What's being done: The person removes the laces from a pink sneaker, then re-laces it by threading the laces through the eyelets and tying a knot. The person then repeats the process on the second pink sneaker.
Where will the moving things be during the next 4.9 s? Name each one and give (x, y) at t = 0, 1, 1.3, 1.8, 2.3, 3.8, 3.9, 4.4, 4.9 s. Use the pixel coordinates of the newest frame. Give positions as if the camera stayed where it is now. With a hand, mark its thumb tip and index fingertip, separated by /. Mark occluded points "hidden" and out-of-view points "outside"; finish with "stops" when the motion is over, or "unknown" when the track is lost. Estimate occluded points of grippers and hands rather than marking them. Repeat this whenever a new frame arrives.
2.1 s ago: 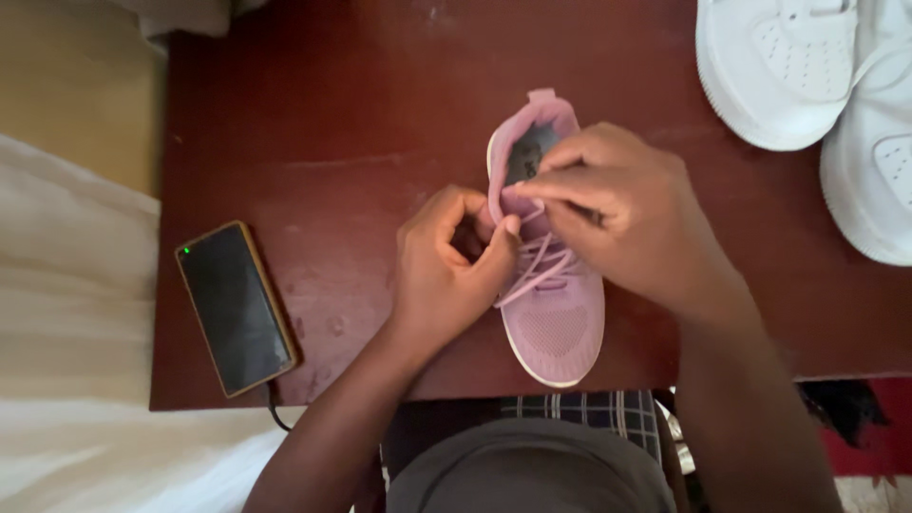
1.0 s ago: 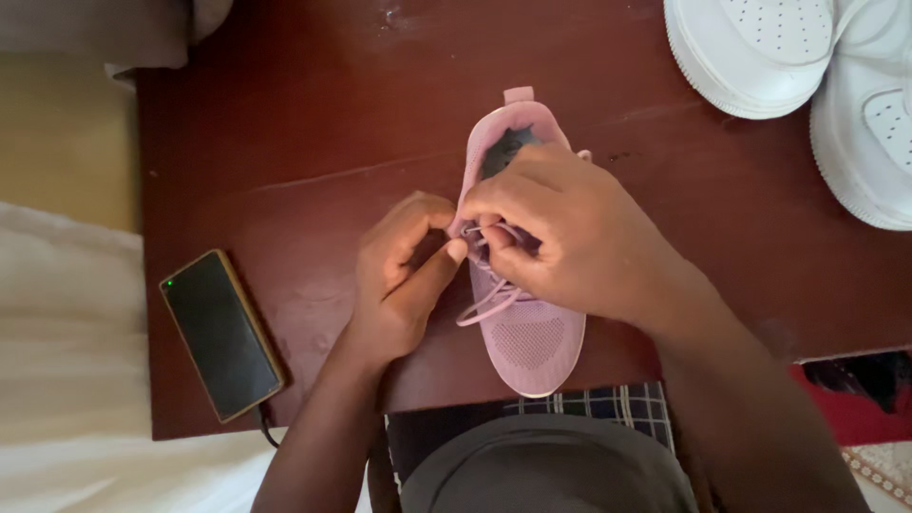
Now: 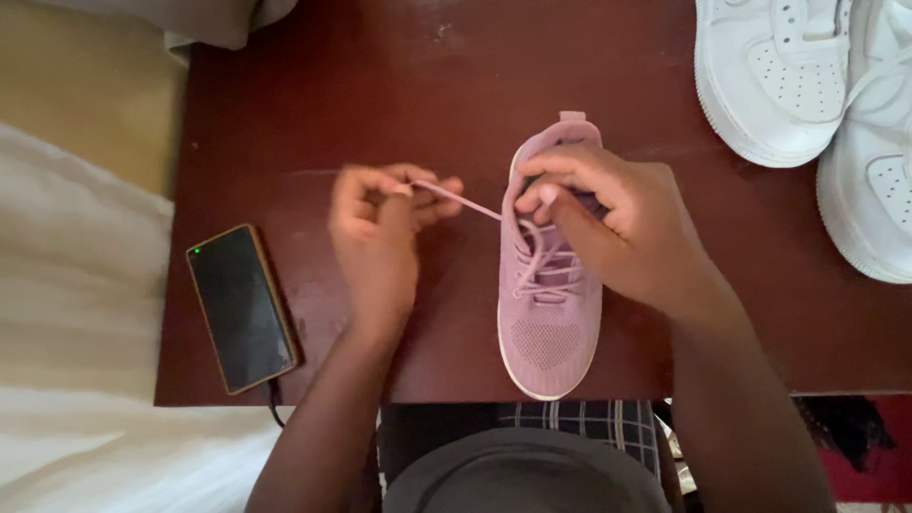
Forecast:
pink knit sneaker: (550, 256) (561, 251) (570, 250) stops
pink shoelace: (530, 249) (540, 244) (549, 240) (551, 236) (571, 252) (597, 256) (595, 258) (594, 257) (581, 267)
left hand: (403, 179)/(399, 183) (465, 217)/(459, 214) (446, 207)/(456, 196) (453, 193)/(461, 187) (581, 152)/(583, 168) (597, 237)/(589, 230) (591, 236)/(593, 223) stops
right hand: (542, 195)/(527, 166) (568, 190)/(540, 151) (599, 191)/(601, 178) (633, 179)/(624, 166) (595, 211)/(598, 205) (633, 237)/(627, 217) (632, 237)/(628, 217) stops

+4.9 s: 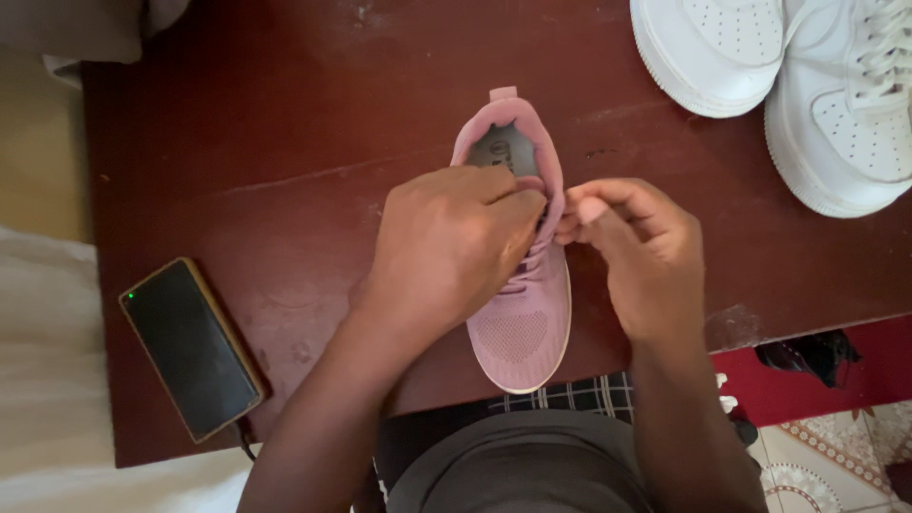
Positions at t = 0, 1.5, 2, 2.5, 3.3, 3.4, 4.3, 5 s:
pink knit sneaker: (517, 245) (463, 118) (459, 98) (452, 103) (450, 119) (454, 120) (438, 128) (449, 122)
pink shoelace: (532, 259) (453, 113) (456, 87) (438, 78) (426, 86) (429, 100) (401, 87) (401, 87)
left hand: (531, 222)/(530, 213) (463, 88)/(472, 88) (443, 53)/(468, 51) (427, 64)/(452, 49) (380, 116)/(377, 102) (364, 110)/(367, 102) (479, 152)/(393, 52) (524, 193)/(383, 62)
right hand: (579, 211)/(569, 198) (516, 96)/(506, 55) (545, 63)/outside (520, 51)/(517, 17) (465, 133)/(467, 58) (471, 131)/(471, 62) (442, 117)/(425, 84) (455, 86)/(448, 60)

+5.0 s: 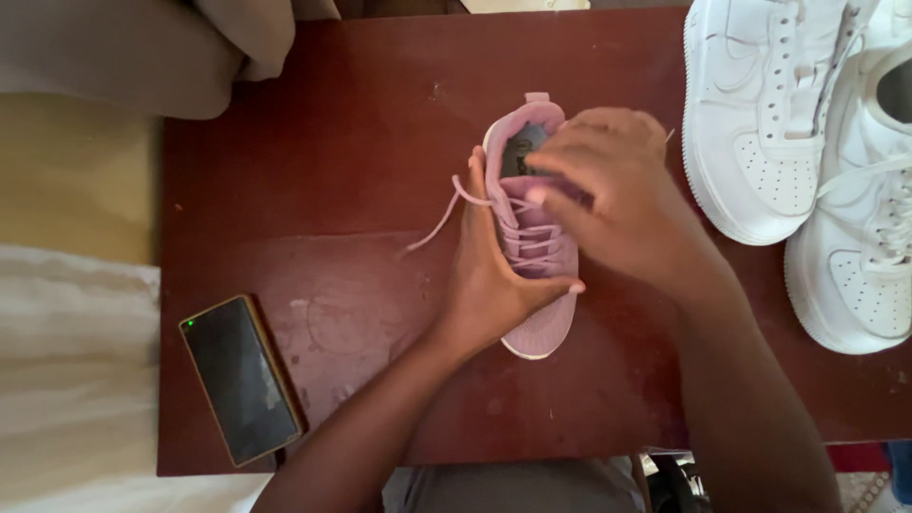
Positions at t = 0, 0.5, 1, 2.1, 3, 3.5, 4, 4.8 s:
pink knit sneaker: (532, 228) (546, 221) (561, 205) (591, 199) (631, 205) (651, 174) (706, 146) (706, 146)
left hand: (581, 291)/(469, 152) (582, 281)/(476, 169) (570, 307)/(509, 207) (521, 274)/(506, 158) (577, 339)/(530, 231) (592, 297)/(562, 211) (681, 316)/(690, 240) outside/(779, 440)
right hand: (539, 193)/(536, 168) (538, 193)/(542, 182) (551, 182)/(557, 182) (590, 167)/(604, 112) (569, 284)/(637, 209) (589, 276)/(686, 192) (695, 310)/(768, 244) (802, 442)/(794, 431)

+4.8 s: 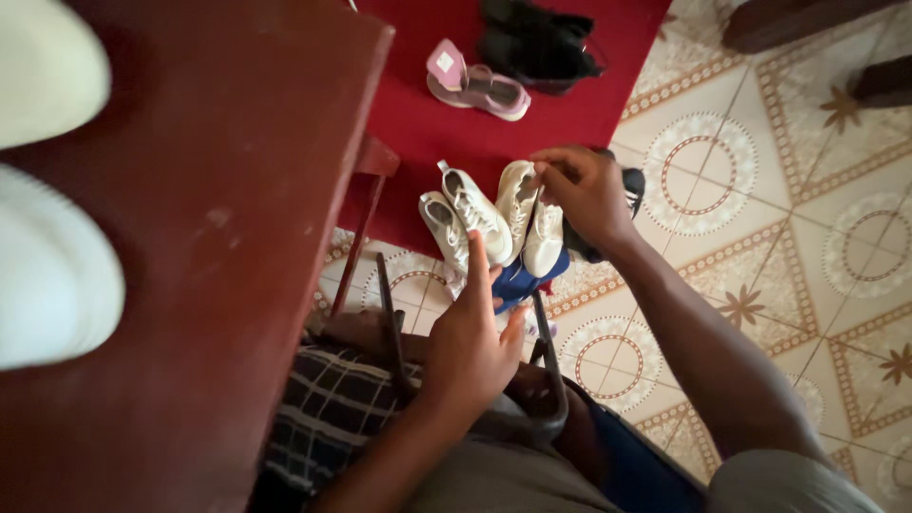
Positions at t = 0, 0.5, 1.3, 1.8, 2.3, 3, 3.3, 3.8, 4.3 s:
pink knit sneaker: (477, 88) (477, 88) (540, 133) (709, 242) outside outside outside outside outside
left hand: (525, 312)/(469, 235) (536, 294)/(500, 220) (553, 311)/(536, 252) (588, 436)/(475, 309) outside outside outside outside outside
right hand: (541, 167)/(535, 159) (506, 165)/(507, 150) (558, 164)/(579, 154) (796, 251)/(803, 221) outside outside outside outside outside

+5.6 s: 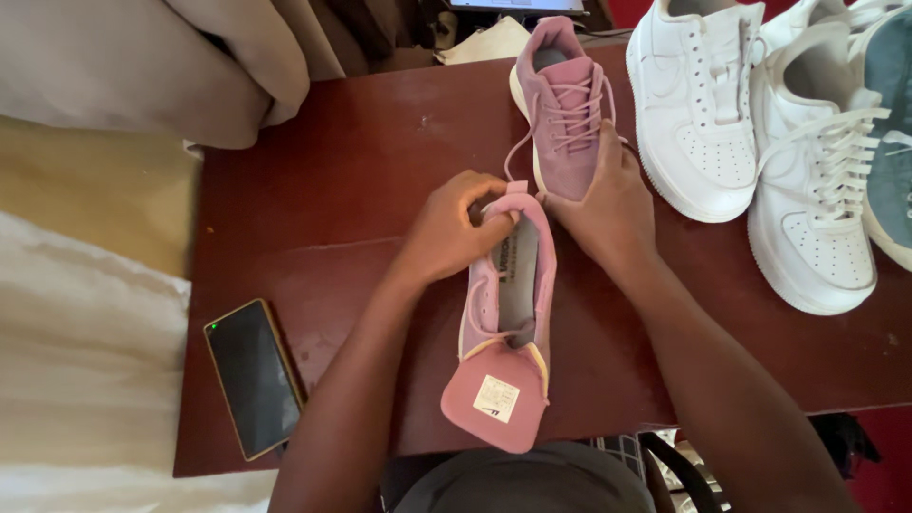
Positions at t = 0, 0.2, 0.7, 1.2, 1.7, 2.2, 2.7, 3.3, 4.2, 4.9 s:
pink knit sneaker: (563, 114) (575, 107) (601, 92) (598, 98) (567, 127) stops
pink knit sneaker: (507, 311) (507, 311) (512, 304) (506, 287) (506, 288) (503, 297) (499, 305) (500, 291) stops
pink shoelace: (496, 333) (496, 333) (496, 333) (496, 333) (496, 333) (475, 305) (485, 281) (511, 264) (516, 304) (618, 229)
left hand: (507, 219)/(510, 190) (509, 219)/(511, 193) (506, 212)/(502, 190) (488, 198)/(487, 177) (462, 257)/(460, 233) (462, 282)/(456, 260) (452, 303)/(438, 288) (498, 364)/(515, 314) (505, 361)/(510, 323) (504, 351)/(506, 310)
right hand: (542, 198)/(615, 119) (555, 182)/(619, 122) (573, 168)/(638, 130) (555, 176)/(639, 122) (557, 199)/(555, 191) (519, 336)/(512, 316) (554, 271)/(538, 264) (612, 218)/(594, 210) (536, 328)/(526, 284) (831, 109)/(799, 113)

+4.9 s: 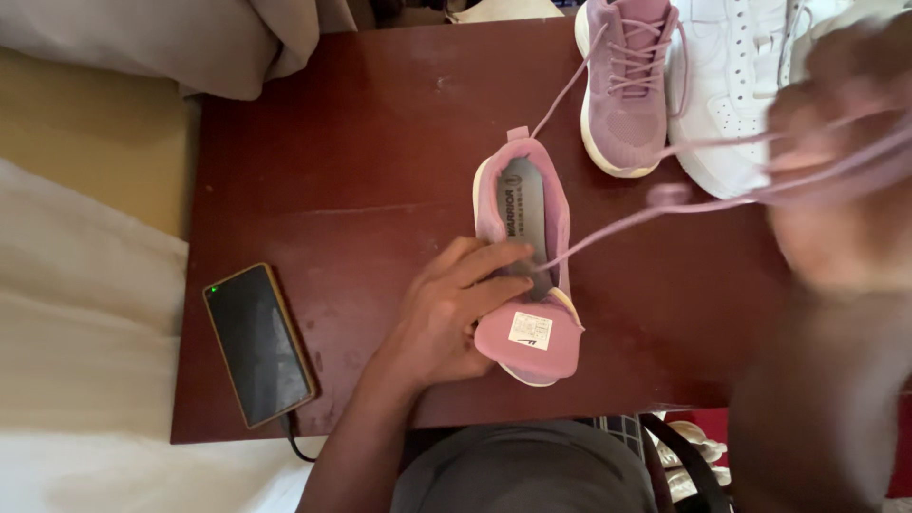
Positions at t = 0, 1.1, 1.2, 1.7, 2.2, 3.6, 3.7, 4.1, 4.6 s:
pink knit sneaker: (524, 259) (524, 258) (524, 258) (524, 261) (523, 263) (509, 234) stops
pink shoelace: (670, 202) (567, 285) (611, 272) (605, 288) (594, 274) (583, 262) (578, 245) (560, 244) (570, 239)
left hand: (520, 325)/(526, 283) (515, 319)/(525, 278) (514, 318)/(524, 277) (519, 296)/(524, 268) (524, 262)/(495, 240) (491, 184)/(504, 168) (494, 181)/(507, 173) (527, 242)/(527, 229) (469, 186)/(471, 177)
right hand: outside/(876, 84) (596, 293)/(580, 276) (647, 258)/(633, 249) (592, 290)/(552, 238) (566, 290)/(581, 270) (567, 204)/(527, 186) (572, 185)/(545, 158) (576, 207)/(566, 174) (650, 144)/(645, 146)

